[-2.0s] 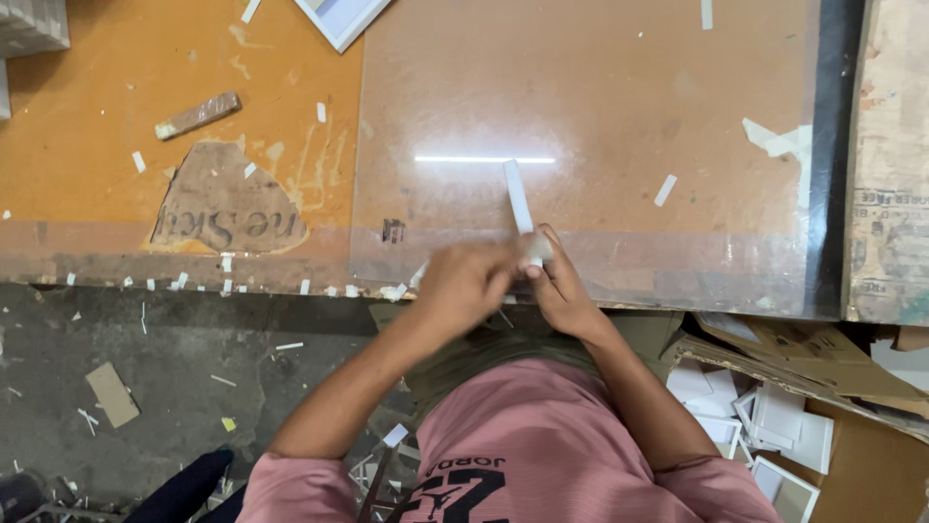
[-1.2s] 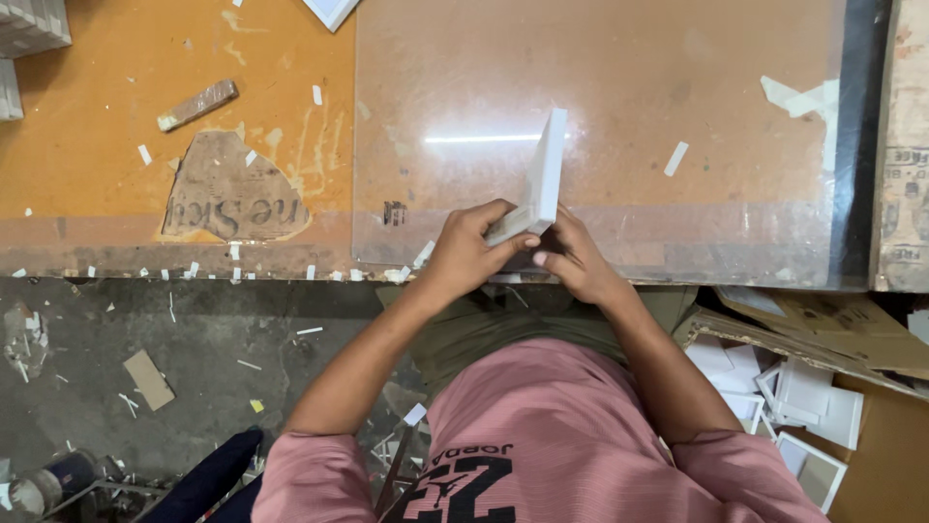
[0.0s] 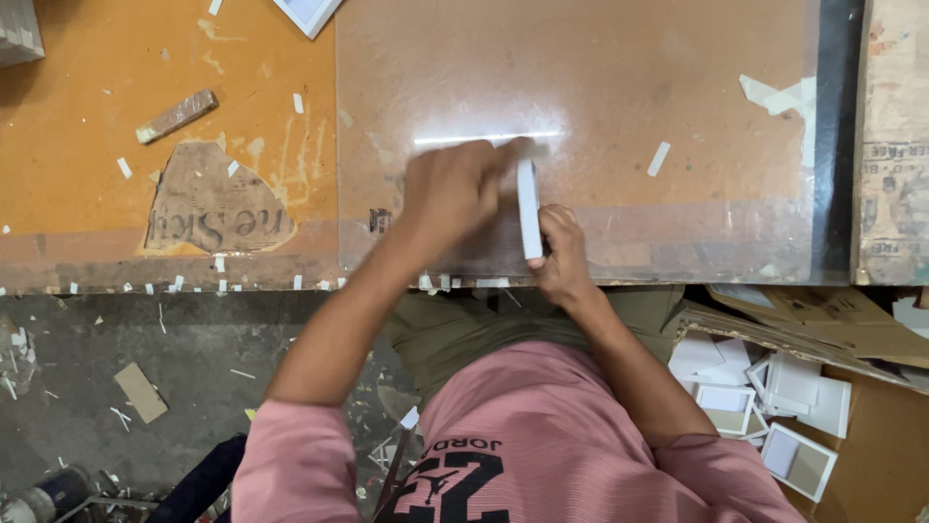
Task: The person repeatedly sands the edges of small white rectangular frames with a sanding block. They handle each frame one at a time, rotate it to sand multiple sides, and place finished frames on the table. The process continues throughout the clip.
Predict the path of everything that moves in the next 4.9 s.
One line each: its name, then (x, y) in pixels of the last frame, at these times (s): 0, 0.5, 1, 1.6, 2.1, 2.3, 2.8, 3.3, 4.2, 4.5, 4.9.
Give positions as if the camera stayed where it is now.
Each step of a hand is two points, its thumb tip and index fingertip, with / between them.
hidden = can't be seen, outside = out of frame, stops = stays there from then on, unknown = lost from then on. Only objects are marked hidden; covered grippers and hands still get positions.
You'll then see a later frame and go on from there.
small flat sanding block: (525, 150) (543, 260) (552, 243) (528, 188) (451, 88) (524, 200) (506, 148) (494, 147) (522, 213) (449, 253) (352, 40)
small white square frame: (530, 209) (505, 202) (531, 206) (540, 206) (520, 197) (540, 188) (536, 203) (549, 196) (552, 200) (571, 217) (812, 414)
small white square frame: (308, 10) (308, 10) (308, 10) (308, 10) (308, 10) (308, 10) (308, 10) (308, 10) (308, 10) (308, 10) outside
left hand: (502, 163)/(527, 144) (538, 271)/(538, 226) (522, 257)/(542, 226) (518, 202)/(520, 177) (453, 113)/(450, 109) (504, 213)/(519, 187) (487, 153)/(500, 134) (523, 150)/(545, 134) (541, 247)/(567, 228) (464, 266)/(481, 251) (367, 52)/(316, 3)
right hand: (535, 259)/(537, 236) (529, 301)/(510, 223) (546, 277)/(527, 234) (525, 259)/(531, 234) (537, 258)/(532, 233) (532, 259)/(534, 228) (527, 280)/(535, 246) (540, 252)/(603, 159) (547, 259)/(598, 165) (576, 275)/(619, 202) (750, 438)/(836, 424)

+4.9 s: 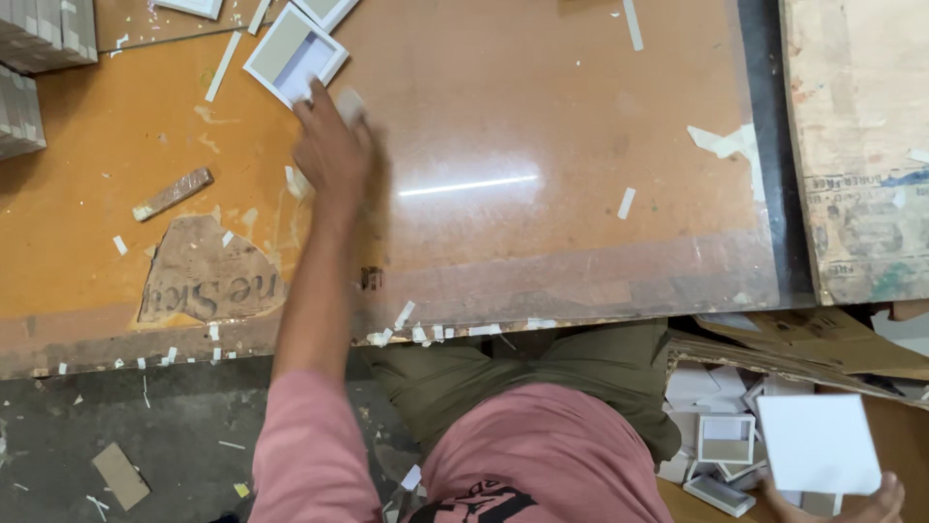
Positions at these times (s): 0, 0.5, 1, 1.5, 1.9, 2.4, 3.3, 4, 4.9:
small flat sanding block: (343, 113) (447, 273) (415, 271) (390, 211) (525, 264) (455, 187) (456, 162) (516, 281) (495, 283)
small white square frame: (820, 443) hidden hidden hidden (727, 424) stops
small white square frame: (296, 58) (499, 261) (421, 251) (469, 284) (463, 245) (500, 241) (509, 241) (503, 247) (484, 243)
left hand: (357, 122)/(308, 84) (427, 275)/(462, 256) (403, 283)/(437, 264) (405, 238)/(391, 190) (514, 288)/(511, 270) (460, 192)/(446, 165) (459, 178)/(458, 145) (530, 301)/(529, 250) (515, 301)/(494, 248)
right hand: (762, 472)/(845, 452) (563, 304)/(567, 252) (498, 312)/(498, 269) (511, 277)/(511, 261) (500, 263)/(503, 240) (502, 248)/(508, 225) (512, 263)/(509, 232) (524, 295)/(523, 275) (503, 320)/(502, 269)

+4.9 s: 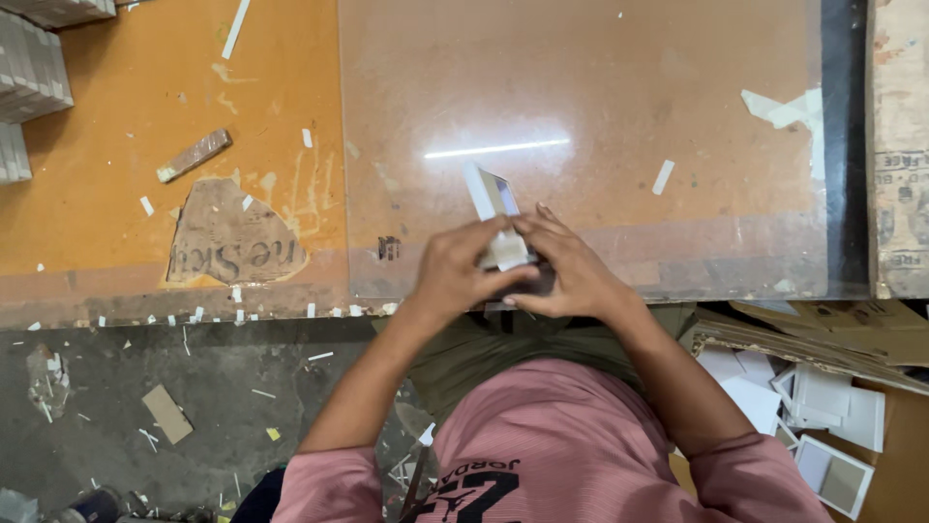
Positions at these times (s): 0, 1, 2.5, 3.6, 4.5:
small flat sanding block: (507, 250) (468, 189) (380, 162) (451, 250) (404, 268)
small white square frame: (495, 208) (512, 200) (459, 186) (458, 178) (441, 167)
left hand: (527, 269)/(507, 212) (465, 191)/(477, 175) (410, 157)/(417, 145) (452, 273)/(444, 251) (435, 217)/(419, 199)
right hand: (515, 287)/(515, 234) (515, 277)/(537, 235) (476, 256)/(481, 230) (462, 229)/(475, 211) (482, 240)/(441, 184)

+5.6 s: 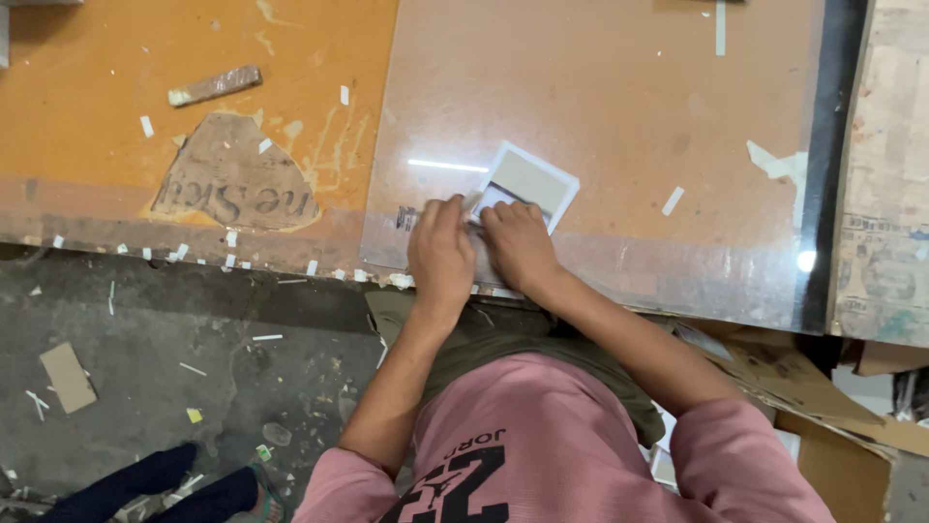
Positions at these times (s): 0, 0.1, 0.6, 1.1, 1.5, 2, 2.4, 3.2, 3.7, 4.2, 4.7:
small flat sanding block: (469, 205) (449, 188) (562, 186) (587, 167) (555, 238) (609, 274) (538, 185) (538, 169) (551, 242) (564, 197) (477, 145)
small white square frame: (524, 193) (529, 192) (566, 210) (607, 232) (621, 217) (649, 163) (621, 178) (637, 192) (623, 188) (616, 195) (781, 404)
left hand: (454, 224)/(458, 196) (447, 205)/(447, 183) (547, 224)/(567, 194) (571, 173)/(595, 157) (544, 238)/(566, 228) (588, 270)/(604, 265) (551, 196)/(547, 174) (587, 175)/(599, 156) (596, 248)/(614, 232) (606, 234)/(626, 222) (533, 148)/(520, 120)
right hand: (480, 233)/(485, 220) (502, 246)/(511, 231) (569, 267)/(562, 256) (645, 217)/(595, 200) (658, 211)/(616, 189) (677, 194)/(636, 165) (622, 208)/(590, 186) (589, 250)/(662, 191) (587, 241)/(661, 186) (588, 254)/(640, 181) (727, 445)/(838, 444)

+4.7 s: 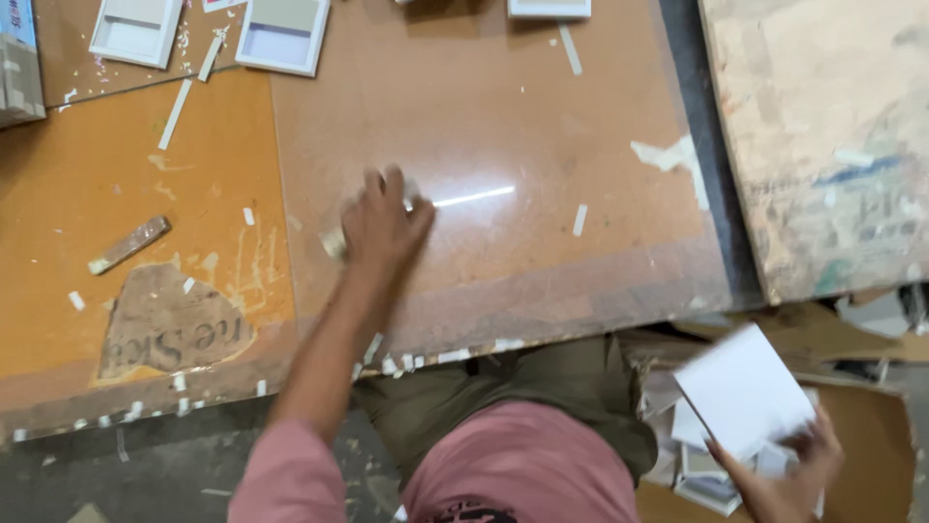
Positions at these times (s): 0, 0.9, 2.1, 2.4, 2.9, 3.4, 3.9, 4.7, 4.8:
small flat sanding block: (363, 225) (369, 316) (425, 384) (412, 314) (541, 380) (394, 253) (452, 337) (423, 331) (451, 362)
small white square frame: (745, 392) hidden (702, 473) stops
small white square frame: (283, 32) (484, 287) (480, 280) (489, 267) (506, 251) (469, 268) (463, 261) (460, 267) (457, 279)
left hand: (421, 207)/(398, 185) (414, 293)/(406, 268) (427, 402)/(424, 362) (418, 332)/(406, 299) (511, 391)/(529, 379) (425, 243)/(432, 227) (445, 347)/(456, 331) (463, 347)/(480, 336) (431, 373)/(451, 358)
right hand: (718, 435)/(825, 402) (476, 356)/(464, 288) (511, 298)/(474, 276) (533, 262)/(495, 253) (544, 255)/(514, 251) (474, 330)/(517, 230) (479, 334)/(510, 246) (488, 345)/(488, 265) (484, 351)/(485, 278)

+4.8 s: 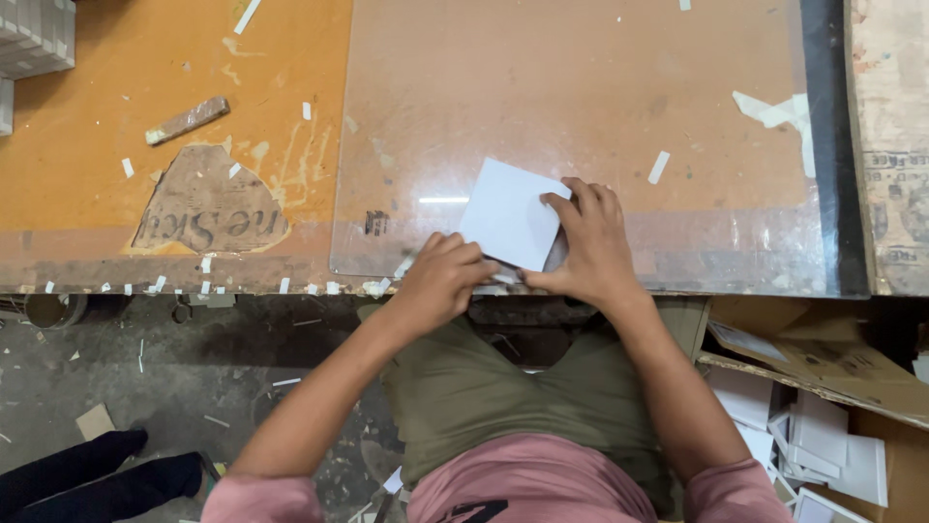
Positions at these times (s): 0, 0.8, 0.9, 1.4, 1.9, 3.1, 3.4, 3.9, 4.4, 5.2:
small flat sanding block: (496, 273) (517, 161) (515, 156) (437, 63) (567, 216) (543, 201) (427, 76) (536, 209) (439, 101) (446, 221)
small white square frame: (514, 214) (519, 145) (516, 143) (516, 147) (503, 168) (507, 185) (521, 187) (512, 181) (528, 195) (548, 194)
left hand: (473, 280)/(498, 269) (520, 173)/(517, 142) (519, 170)/(517, 137) (442, 79)/(435, 56) (585, 239)/(560, 182) (550, 232)/(541, 186) (450, 77)/(439, 72) (559, 240)/(544, 178) (449, 110)/(438, 106) (498, 234)/(516, 224)
right hand: (530, 273)/(549, 195) (536, 220)/(533, 173) (539, 197)/(533, 162) (538, 185)/(539, 155) (531, 246)/(536, 208) (519, 235)/(517, 209) (533, 214)/(531, 194) (551, 243)/(552, 181) (551, 222)/(561, 187) (552, 254)/(599, 156)

